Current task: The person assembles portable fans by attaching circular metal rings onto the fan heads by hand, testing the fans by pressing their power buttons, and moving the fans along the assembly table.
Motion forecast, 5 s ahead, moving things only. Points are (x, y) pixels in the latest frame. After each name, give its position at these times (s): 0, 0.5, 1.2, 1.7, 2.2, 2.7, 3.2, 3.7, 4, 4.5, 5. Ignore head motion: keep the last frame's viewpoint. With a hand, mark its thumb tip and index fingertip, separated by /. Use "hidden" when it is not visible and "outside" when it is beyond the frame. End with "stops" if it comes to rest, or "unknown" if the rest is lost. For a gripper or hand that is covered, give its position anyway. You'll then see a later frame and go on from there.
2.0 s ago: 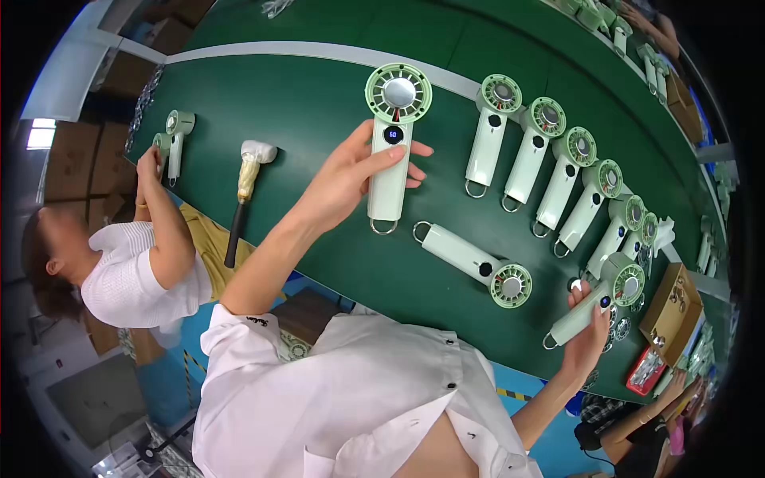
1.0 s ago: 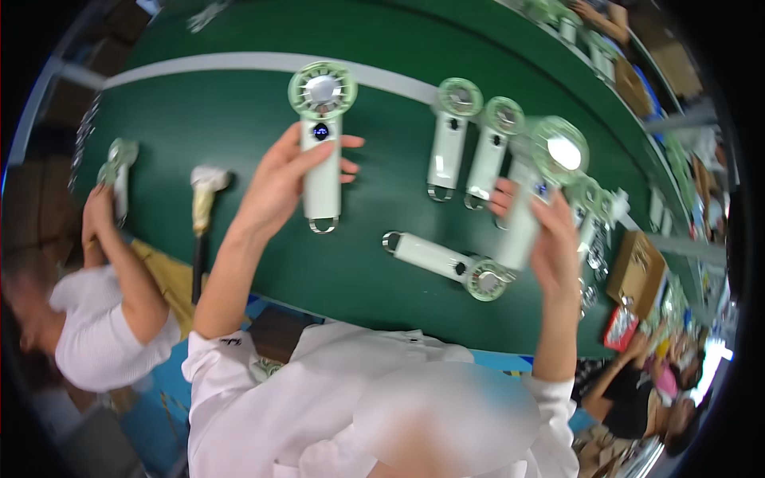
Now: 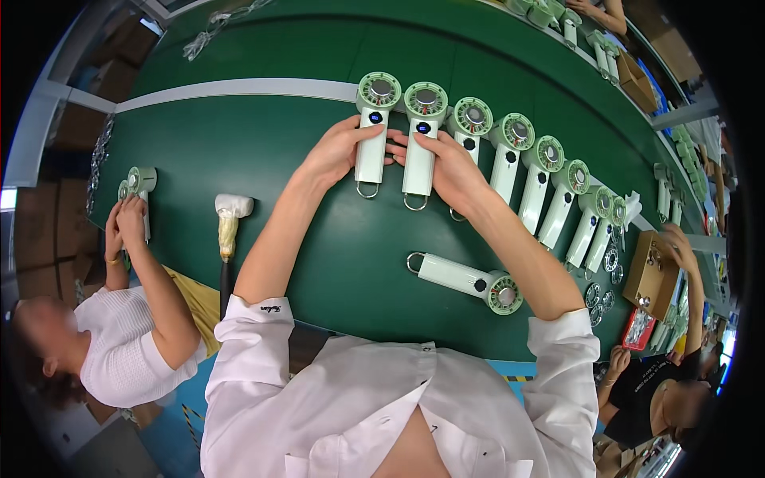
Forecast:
mint green handheld fan: (374, 131) (372, 131) (357, 125) (366, 129) stops
mint green handheld fan: (467, 149) (467, 149) (467, 149) (458, 146) (458, 144) (495, 213) (513, 255) (508, 268) (509, 269) (528, 271) (532, 274)
chrome metal ring: hidden hidden (593, 293) (593, 293) (594, 292) (616, 268) (594, 250) (630, 267) (610, 291) (594, 279) (602, 274)
left hand: (380, 121)/(388, 120) (380, 123)/(388, 120) (369, 120)/(354, 122) (469, 142)/(422, 120) (478, 141)/(444, 127) (517, 222)/(489, 196) (531, 271)/(507, 241) (529, 284)/(507, 258) (532, 279)/(509, 257) (545, 282)/(522, 256) (549, 288)/(525, 262)
right hand: (419, 133)/(414, 131) (416, 132)/(412, 130) (387, 157)/(407, 149) (608, 281)/(609, 280) (598, 293)/(601, 292) (610, 265)/(612, 246) (551, 252)/(577, 226) (616, 268)/(617, 243) (621, 283)/(650, 252) (561, 277)/(585, 246) (569, 279)/(592, 250)

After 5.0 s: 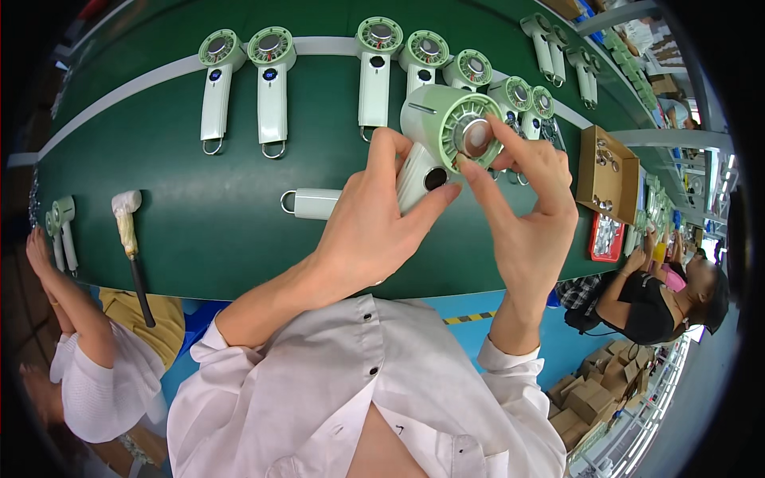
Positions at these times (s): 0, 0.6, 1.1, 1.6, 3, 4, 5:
mint green handheld fan: (424, 179) (429, 174) (407, 173) (392, 161) (381, 148) (383, 159) (327, 156)
chrome metal ring: (514, 149) (516, 147) (517, 139) (548, 155) (495, 127) (445, 122) (365, 104)
left hand: (448, 189)/(408, 166) (454, 187)/(416, 163) (429, 183)/(397, 155) (408, 161)/(393, 132) (423, 152)/(381, 141) (403, 155)/(384, 152) (332, 148)/(327, 135)
right hand: (473, 171)/(490, 123) (474, 172)/(491, 119) (456, 178)/(481, 119) (533, 150)/(543, 116) (508, 124)/(506, 102) (434, 123)/(445, 101) (387, 163)/(391, 85)

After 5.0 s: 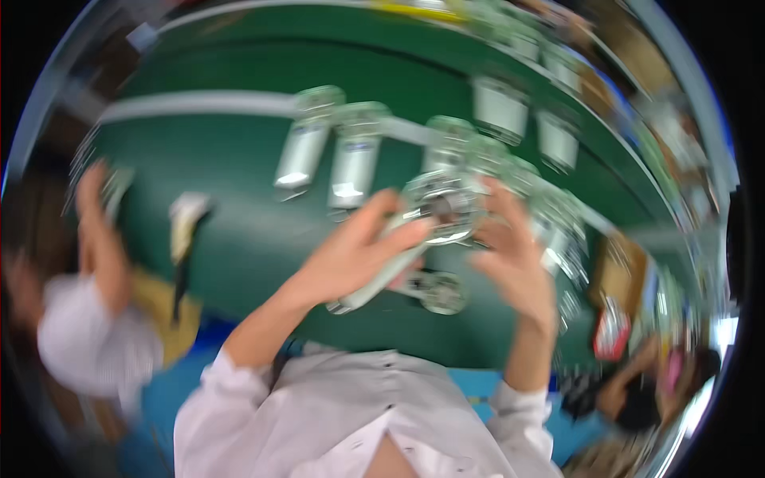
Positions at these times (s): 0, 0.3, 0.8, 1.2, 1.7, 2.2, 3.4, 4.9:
mint green handheld fan: (307, 140) (307, 140) (307, 140) (292, 144) (294, 157) (406, 223) (432, 273) (261, 159)
mint green handheld fan: (400, 239) (215, 146) stops
chrome metal ring: (442, 207) (210, 107) (211, 118) stops
chrome metal ring: (557, 315) (557, 315) (557, 315) (557, 315) (557, 315) (552, 307) (480, 246) (268, 117)
left hand: (404, 233)/(395, 217) (234, 132)/(219, 140) (220, 140)/(196, 136) (301, 139)/(277, 142) (272, 146)/(281, 146) (370, 223)/(371, 199) (462, 279)/(441, 269) (290, 151)/(259, 151)
right hand: (443, 253)/(453, 185) (524, 233)/(520, 212) (560, 279)/(559, 270) (560, 279)/(560, 273) (563, 322)/(570, 320) (554, 312)/(556, 310) (479, 228)/(479, 218) (477, 254)/(482, 215)

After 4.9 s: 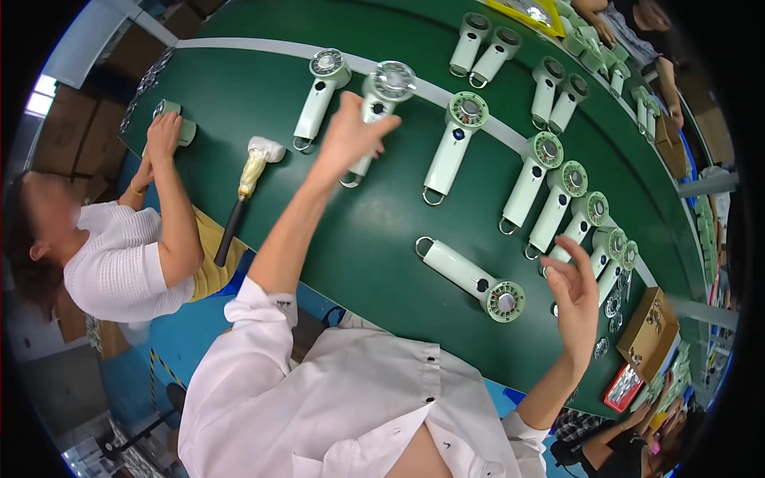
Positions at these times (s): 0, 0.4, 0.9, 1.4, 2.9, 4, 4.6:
mint green handheld fan: (375, 119) (359, 111) stops
mint green handheld fan: (454, 145) (454, 145) (453, 144) (485, 192) (531, 284) (515, 299) (512, 294)
chrome metal ring: (392, 81) (372, 79) stops
chrome metal ring: (553, 389) (553, 389) (538, 389) (590, 350) (537, 318) stops
left hand: (403, 121)/(369, 112) (376, 106)/(350, 106) (445, 124)/(414, 120) (483, 195)/(474, 190) (534, 298)/(528, 276) (518, 312)/(514, 289) (519, 304)/(510, 289)
right hand: (550, 275)/(563, 240) (587, 346)/(592, 336) (546, 397)/(550, 397) (589, 355)/(595, 345) (555, 298)/(565, 289) (538, 315)/(546, 301) (542, 318)/(550, 299)

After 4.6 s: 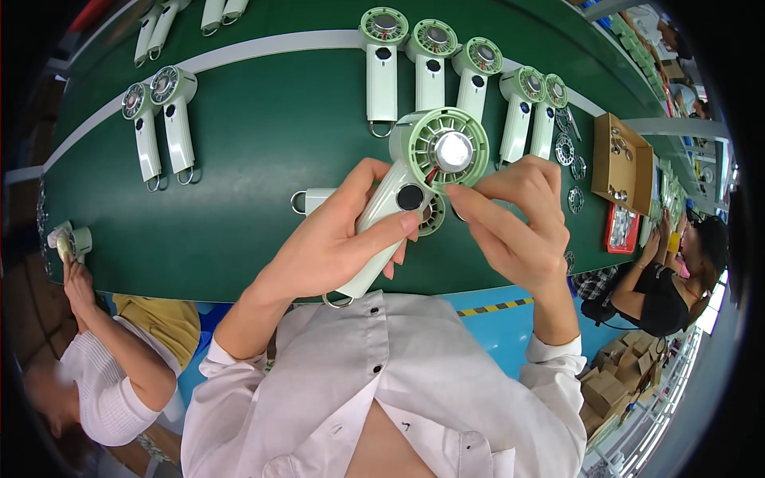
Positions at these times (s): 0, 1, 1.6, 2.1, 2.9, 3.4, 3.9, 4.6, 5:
mint green handheld fan: (406, 203) (274, 117) (242, 133) stops
chrome metal ring: (482, 202) (482, 202) (482, 202) (482, 202) (482, 202) (482, 202) (482, 202) (564, 275) (565, 248)
pair of mint green fans: (157, 31) (157, 31) (157, 31) (113, 55) outside (463, 68) (491, 158) (486, 222) (493, 204)
pair of mint green fans: (224, 13) (224, 13) (199, 4) (178, 9) (512, 108) (547, 228) (568, 220) stops
left hand: (417, 212)/(405, 197) (300, 111)/(279, 117) (246, 120)/(220, 126) (137, 59)/(132, 53) (106, 38)/(105, 28) (448, 151)/(421, 82) (471, 242)/(459, 190) (476, 264)/(466, 241) (491, 254)/(474, 224)
right hand: (467, 210)/(455, 187) (498, 191)/(505, 194) (193, 15)/outside (191, 14)/(209, 8) (471, 158)/(497, 130) (522, 243)/(540, 233) (514, 219)/(533, 208) (567, 281)/(576, 273) (573, 257)/(583, 241)

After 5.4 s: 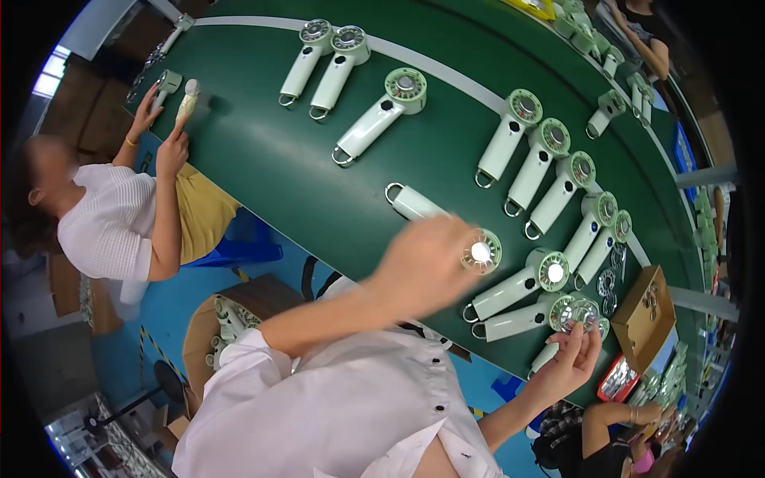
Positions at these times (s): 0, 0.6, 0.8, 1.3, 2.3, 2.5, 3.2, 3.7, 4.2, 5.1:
mint green handheld fan: (379, 115) (391, 124) (407, 132) (442, 173) (458, 180) (455, 181) (382, 125) (265, 83) (272, 74) hidden
chrome metal ring: (580, 319) (531, 212) (507, 171) (497, 143) (500, 155) (493, 162) (396, 81) (270, 45) (280, 48) hidden
mint green handheld fan: (605, 114) (605, 114) (605, 114) (605, 114) (605, 114) (605, 114) (605, 114) (605, 114) (605, 114) (493, 33)
left hand: (477, 266)/(472, 235) (411, 128)/(388, 114) (434, 139)/(414, 132) (468, 175)/(452, 174) (484, 173)/(459, 188) (474, 169)/(454, 184) (378, 90)/(399, 133) (296, 70)/(273, 73) (286, 65)/(272, 66) (499, 31)/(486, 35)
right hand: (577, 328)/(588, 317) (542, 226)/(552, 206) (525, 189)/(536, 163) (518, 152)/(527, 135) (513, 154)/(534, 127) (495, 161)/(513, 133) (478, 185)/(502, 130) (552, 208)/(553, 189) (576, 257)/(577, 247) (609, 317)/(612, 317)

